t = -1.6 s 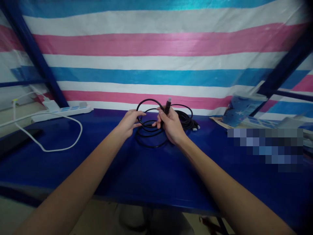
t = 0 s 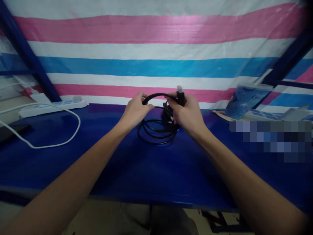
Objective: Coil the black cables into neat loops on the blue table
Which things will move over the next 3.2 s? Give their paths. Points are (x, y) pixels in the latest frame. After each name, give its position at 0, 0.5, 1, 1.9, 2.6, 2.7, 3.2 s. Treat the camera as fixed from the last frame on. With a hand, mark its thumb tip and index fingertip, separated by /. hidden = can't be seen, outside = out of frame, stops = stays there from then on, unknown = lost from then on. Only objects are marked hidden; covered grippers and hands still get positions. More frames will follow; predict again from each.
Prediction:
black HDMI cable: (159, 117) (160, 113) (160, 105) (158, 117) (171, 137) (175, 125) (155, 107)
left hand: (155, 105)/(151, 101) (161, 102)/(165, 104) (147, 87)/(152, 93) (171, 119)/(157, 121) (208, 187)/(171, 183) (203, 163)/(170, 166) (145, 94)/(137, 101)
right hand: (167, 98)/(166, 99) (173, 103)/(177, 107) (172, 91)/(171, 101) (170, 107)/(170, 111) (147, 118)/(151, 125) (153, 110)/(155, 118) (157, 111)/(162, 125)

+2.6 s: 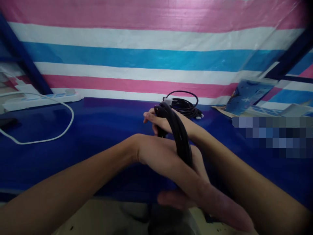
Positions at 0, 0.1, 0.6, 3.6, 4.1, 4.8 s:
black HDMI cable: (175, 131) (180, 117) (157, 97) (179, 109) (178, 108) (185, 104)
left hand: (226, 191)/(180, 186) (218, 161)/(178, 166) (145, 83)/(136, 91) (170, 107)/(168, 112) (179, 103)/(167, 104) (147, 105)/(148, 96)
right hand: (147, 110)/(152, 118) (154, 102)/(155, 111) (160, 101)/(165, 117) (187, 108)/(187, 107) (185, 101)/(186, 105) (154, 101)/(153, 104)

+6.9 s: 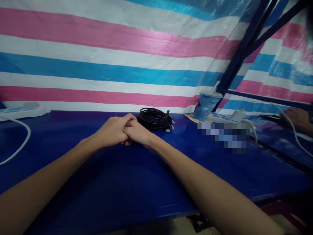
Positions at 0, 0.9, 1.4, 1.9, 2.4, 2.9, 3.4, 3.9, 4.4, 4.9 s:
left hand: (125, 133)/(136, 124) (124, 136)/(139, 126) (125, 136)/(138, 122) (127, 137)/(139, 123) (127, 135)/(139, 123) (128, 137)/(139, 121) (126, 136)/(139, 123) (129, 137)/(140, 122) (126, 135)/(140, 122) (126, 119)/(131, 111)
right hand: (121, 134)/(120, 137) (123, 134)/(122, 139) (123, 136)/(122, 139) (123, 134)/(121, 137) (123, 134)/(121, 139) (124, 134)/(122, 137) (124, 134)/(123, 136) (124, 135)/(123, 137) (124, 132)/(121, 137) (143, 119)/(144, 120)

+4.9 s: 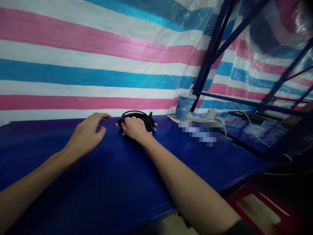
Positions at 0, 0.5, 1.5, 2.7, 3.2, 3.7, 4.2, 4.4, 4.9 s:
black HDMI cable: (136, 119) (127, 114) (113, 108) (105, 125) (99, 133) (58, 116) (102, 113) (103, 114) (99, 120)
left hand: (104, 126)/(109, 116) (108, 113)/(113, 121) (104, 113)/(111, 122) (98, 122)/(102, 102) (106, 123)/(105, 115) unknown
right hand: (124, 123)/(126, 124) (105, 123)/(108, 119) (89, 112)/(83, 111) (100, 119)/(104, 118) (92, 121)/(110, 127) (58, 147)/(58, 129) (116, 105)/(116, 105) (116, 109)/(118, 102) (112, 115)/(116, 117)

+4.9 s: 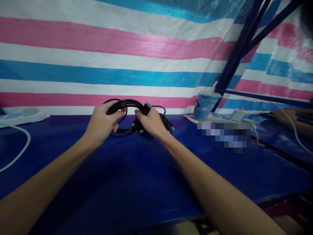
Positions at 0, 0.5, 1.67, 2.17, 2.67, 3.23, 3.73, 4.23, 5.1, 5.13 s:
black HDMI cable: (125, 116) (136, 111) (141, 108) (87, 124) (89, 123) (90, 124) (86, 123) stops
black HDMI cable: (161, 119) (161, 119) (161, 119) (161, 119) (161, 119) (161, 119) (151, 119) (133, 117) (129, 106) (129, 104)
left hand: (127, 112)/(126, 110) (119, 99)/(130, 108) (139, 130)/(139, 109) (86, 116)/(77, 115) (109, 120)/(103, 115) (106, 123)/(102, 117) (92, 110)/(92, 105) (121, 108)/(118, 97) (125, 118)/(125, 123) (124, 118)/(125, 122)
right hand: (134, 112)/(138, 114) (148, 104)/(147, 102) (150, 101)/(152, 111) (105, 133)/(112, 127) (108, 133)/(108, 134) (115, 127)/(115, 131) (162, 110)/(164, 107) (130, 106)/(125, 105) (112, 117)/(114, 130) (114, 114)/(115, 127)

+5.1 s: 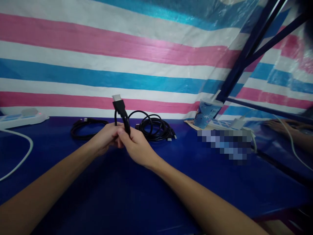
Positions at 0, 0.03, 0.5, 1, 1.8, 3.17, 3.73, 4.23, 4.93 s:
black HDMI cable: (134, 121) (135, 120) (134, 118) (137, 122) (137, 137) (136, 124) (141, 127) (137, 134) (142, 135)
left hand: (128, 128)/(128, 132) (127, 128)/(128, 131) (131, 122)/(130, 115) (136, 110)/(136, 108) (124, 141)/(125, 135) (125, 119)/(125, 112) (133, 118)/(137, 126) (142, 125)/(140, 119) (130, 115)/(126, 117)
right hand: (116, 131)/(118, 143) (118, 128)/(119, 140) (139, 114)/(141, 110) (146, 115)/(141, 121) (141, 124)/(138, 131) (139, 121)/(137, 120) (152, 116)/(148, 99) (146, 121)/(142, 121) (143, 122)/(143, 119)

